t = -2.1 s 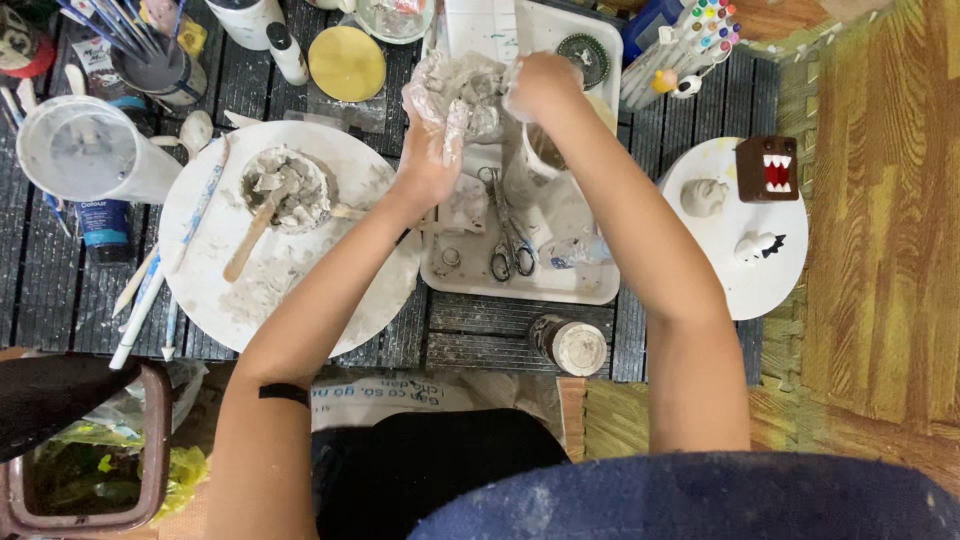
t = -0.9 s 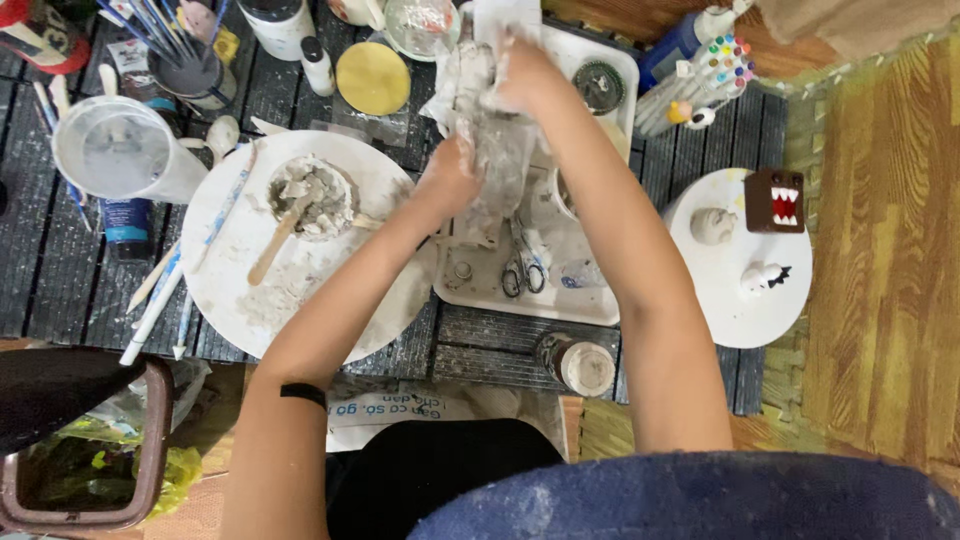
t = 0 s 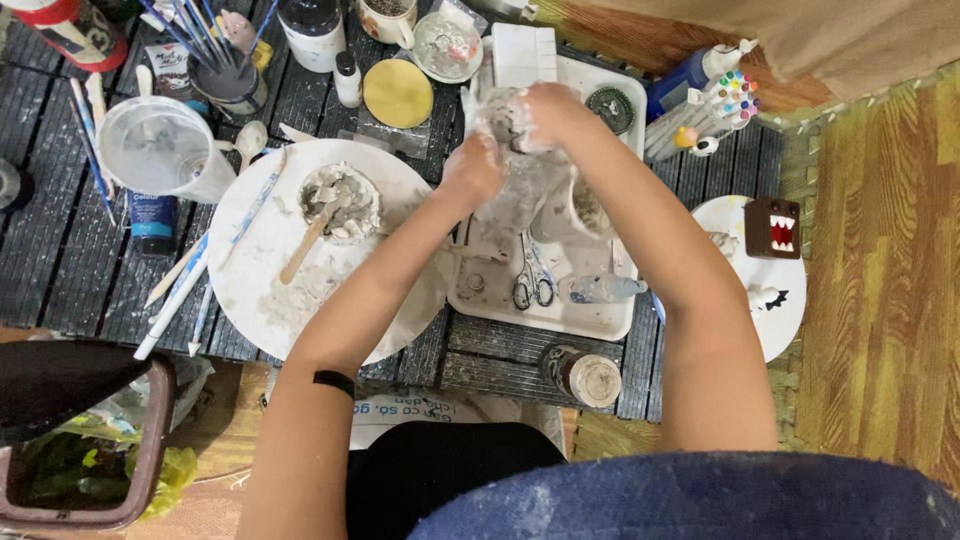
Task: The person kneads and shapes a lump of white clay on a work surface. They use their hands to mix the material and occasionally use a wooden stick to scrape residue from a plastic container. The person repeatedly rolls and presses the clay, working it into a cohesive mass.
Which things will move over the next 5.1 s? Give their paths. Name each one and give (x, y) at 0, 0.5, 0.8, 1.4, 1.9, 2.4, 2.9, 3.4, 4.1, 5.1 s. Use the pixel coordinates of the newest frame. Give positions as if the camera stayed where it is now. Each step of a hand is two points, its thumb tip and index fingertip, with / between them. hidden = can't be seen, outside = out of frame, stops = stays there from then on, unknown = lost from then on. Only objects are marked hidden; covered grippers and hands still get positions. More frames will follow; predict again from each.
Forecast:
lump of white clay: hidden (529, 81) (516, 103) (351, 268) (297, 294) (333, 286) (381, 280) (358, 278) (313, 297) (373, 324)
clear plastic bag of clay: (513, 150) (521, 138) (494, 145) (452, 178) stops
left hand: (500, 160)/(487, 151) (495, 149)/(486, 139) (450, 148)/(441, 121) (328, 279)/(364, 254) (324, 293)/(308, 285) (340, 310)/(272, 302) (379, 336)/(378, 311) (335, 324)/(307, 278) (322, 310)/(309, 277) (366, 378)/(373, 350)
right hand: (536, 137)/(528, 121) (511, 104)/(520, 98) (518, 44)/(501, 48) (362, 247)/(341, 228) (414, 240)/(395, 270) (390, 272)/(391, 259) (413, 242)/(388, 252) (346, 287)/(360, 268) (370, 320)/(385, 298) (406, 275)/(368, 276)

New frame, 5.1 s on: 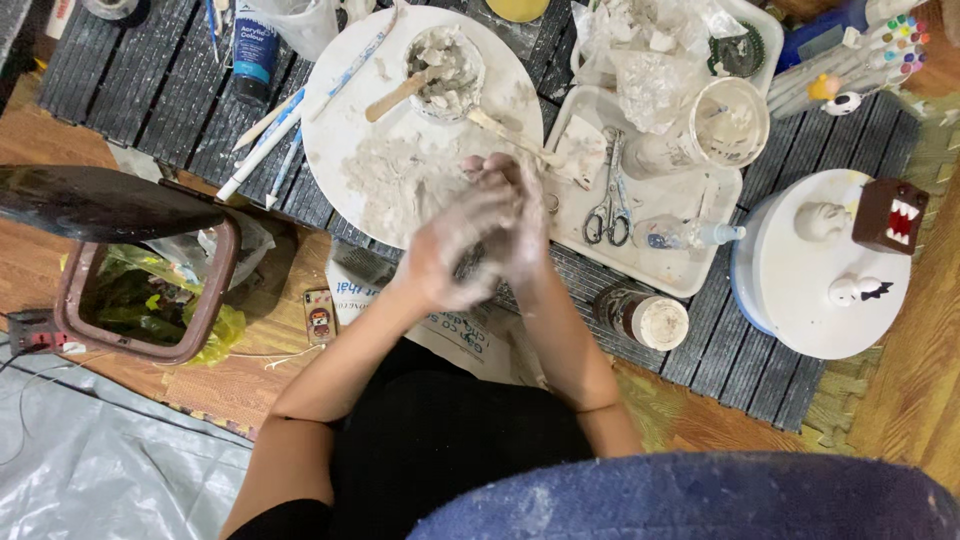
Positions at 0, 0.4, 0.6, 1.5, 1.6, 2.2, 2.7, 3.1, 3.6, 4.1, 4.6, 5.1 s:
lump of white clay: (495, 210) (427, 218) (481, 160) (450, 182) (468, 198) (493, 229) (386, 182) (437, 192) (426, 208) (426, 187) (444, 186) (445, 190)
left hand: (485, 256)/(502, 228) (444, 214)/(448, 194) (444, 198)/(446, 167) (444, 201)/(458, 181) (471, 221)/(463, 174) (509, 238)/(502, 211) (410, 165)/(404, 162) (472, 217)/(465, 177) (462, 194)/(434, 164) (422, 207)/(427, 171) (366, 186)/(368, 161) (385, 186)/(374, 149)
right hand: (532, 172)/(491, 166) (580, 144)/(546, 176) (578, 159)/(506, 152) (598, 155)/(547, 166) (596, 157)/(541, 165) (586, 160)/(487, 156) (585, 153)/(538, 162) (595, 153)/(557, 145) (584, 171)/(544, 171) (431, 163)/(435, 148) (398, 170)/(427, 175) (476, 170)/(474, 152)

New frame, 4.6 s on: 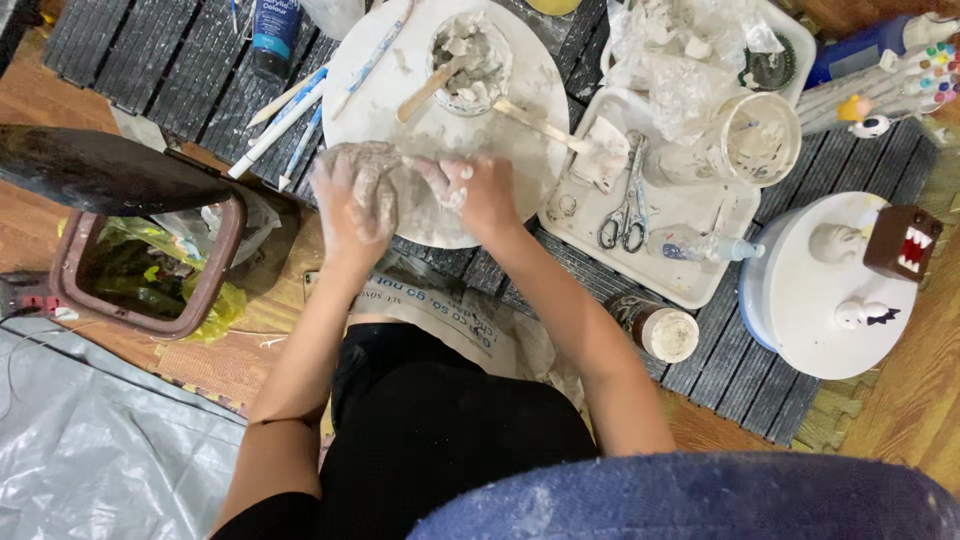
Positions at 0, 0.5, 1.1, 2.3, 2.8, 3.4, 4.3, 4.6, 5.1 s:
lump of white clay: (462, 180) (466, 186) (459, 178) (457, 181) (500, 185) (490, 179) (501, 168) (495, 199) (492, 214)
left hand: (384, 176)/(388, 150) (403, 177)/(394, 138) (401, 184)/(386, 148) (384, 164)/(378, 128) (386, 162)/(378, 128) (384, 155)/(376, 120) (377, 157)/(376, 139) (485, 228)/(481, 183) (505, 231)/(493, 192)
right hand: (417, 161)/(445, 167) (498, 167)/(498, 149) (450, 173)/(448, 136) (438, 170)/(443, 142) (471, 189)/(507, 153) (468, 178)/(482, 156) (481, 142)/(478, 142) (515, 201)/(513, 180) (513, 222)/(516, 195)

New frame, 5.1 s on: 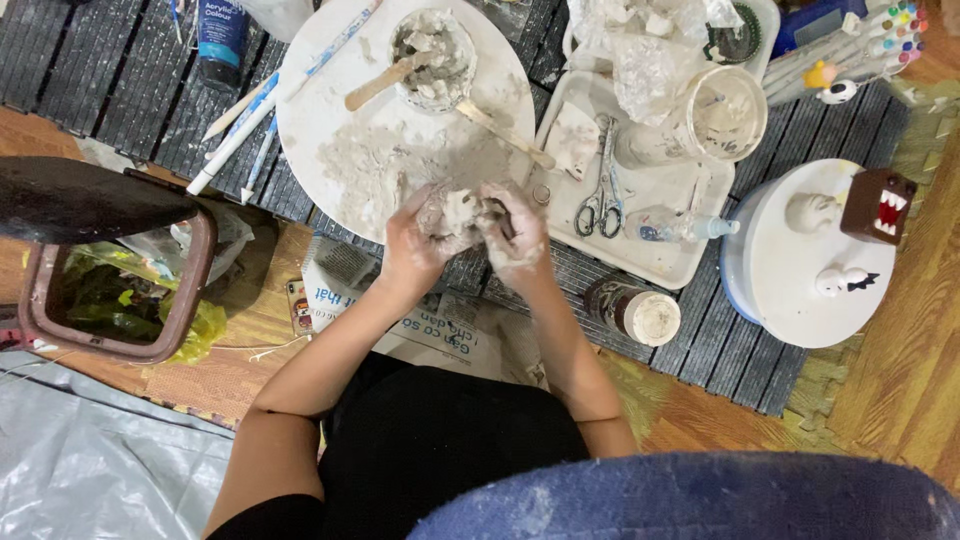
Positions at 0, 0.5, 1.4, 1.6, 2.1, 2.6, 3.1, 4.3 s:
lump of white clay: (462, 213) (463, 205) (444, 175) (437, 183) (432, 190) (439, 187) (421, 196) (439, 197)
left hand: (475, 230)/(460, 191) (436, 236)/(439, 179) (444, 177)/(433, 146) (436, 186)/(420, 165) (424, 187)/(411, 166) (429, 182)/(427, 167) (426, 207)/(413, 180) (423, 179)/(420, 155)
right hand: (486, 220)/(486, 192) (468, 206)/(471, 174) (465, 181)/(476, 145) (452, 182)/(449, 160) (437, 194)/(441, 160) (450, 187)/(445, 164) (445, 193)/(447, 148) (462, 199)/(475, 140)

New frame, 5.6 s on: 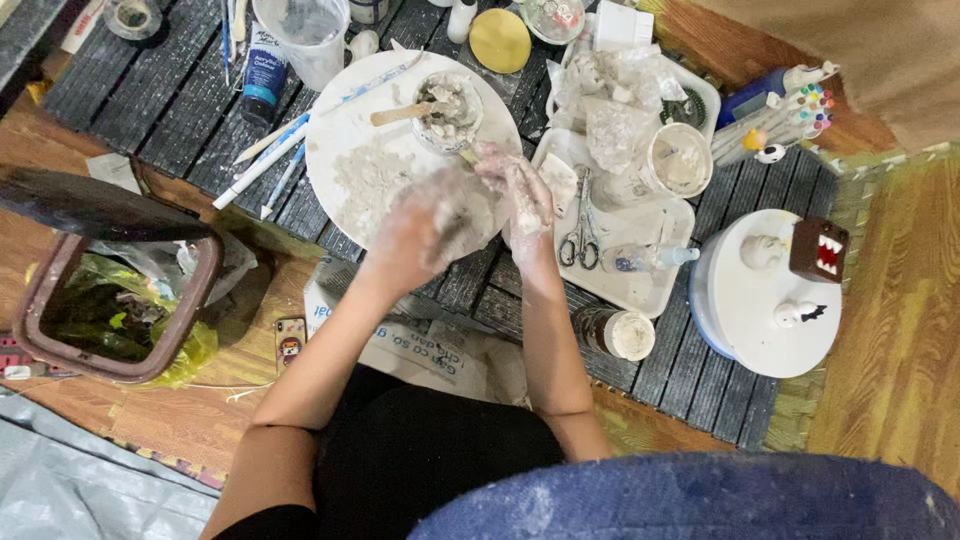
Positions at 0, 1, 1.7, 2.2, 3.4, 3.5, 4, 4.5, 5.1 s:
left hand: (459, 228)/(465, 177) (411, 153)/(404, 150) (468, 199)/(461, 131) (476, 151)/(471, 84) (400, 154)/(368, 102) (395, 147)/(368, 95) (394, 158)/(378, 112) (404, 197)/(401, 177) (447, 216)/(441, 190)
right hand: (513, 172)/(487, 158) (505, 170)/(514, 172) (479, 187)/(452, 150) (490, 118)/(477, 60) (441, 119)/(434, 92) (433, 151)/(423, 116) (453, 144)/(455, 112) (487, 115)/(490, 100) (486, 116)/(479, 89)

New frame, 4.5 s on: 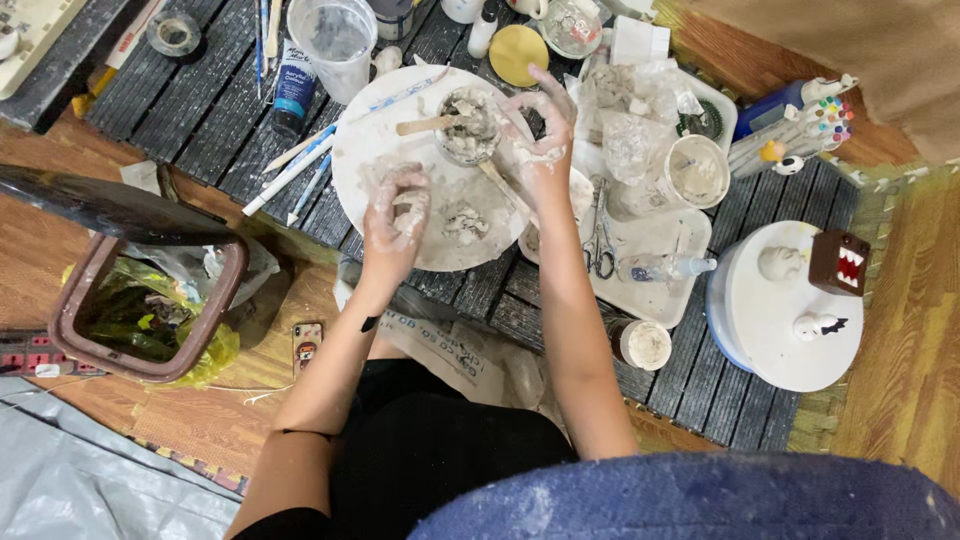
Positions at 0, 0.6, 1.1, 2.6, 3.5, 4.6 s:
lump of white clay: (465, 225) (465, 225) (465, 225) (465, 225) (444, 218) (412, 228)
left hand: (426, 200)/(423, 181) (466, 220)/(461, 195) (435, 199)/(430, 178) (457, 187)/(431, 178) (453, 245)/(442, 197) (369, 206)/(360, 175)
right hand: (507, 124)/(510, 109) (505, 125)/(499, 99) (513, 135)/(523, 114) (526, 143)/(543, 110) (517, 155)/(521, 120) (392, 220)/(401, 220)

